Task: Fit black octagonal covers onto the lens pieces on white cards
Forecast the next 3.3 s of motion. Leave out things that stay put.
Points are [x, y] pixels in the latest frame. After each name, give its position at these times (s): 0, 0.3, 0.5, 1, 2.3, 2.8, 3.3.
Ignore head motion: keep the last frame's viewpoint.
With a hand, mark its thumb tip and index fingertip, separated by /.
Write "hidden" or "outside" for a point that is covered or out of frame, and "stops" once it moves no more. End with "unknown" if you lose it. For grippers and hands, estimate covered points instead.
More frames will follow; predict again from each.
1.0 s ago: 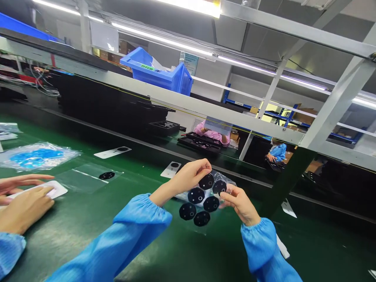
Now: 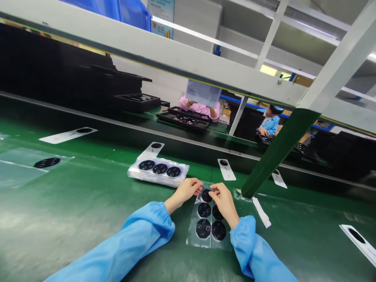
left hand: [205, 185]/[205, 183] [206, 186]/[206, 184] [207, 188]/[207, 185] [208, 188]/[207, 184] [215, 189]/[215, 183] [214, 192]/[215, 187] [214, 192]/[216, 187]
right hand: [211, 193]/[210, 190] [204, 185]/[204, 188] [205, 185]/[205, 188] [206, 187]/[205, 188] [217, 201]/[211, 202] [219, 209]/[210, 206] [220, 211]/[212, 208]

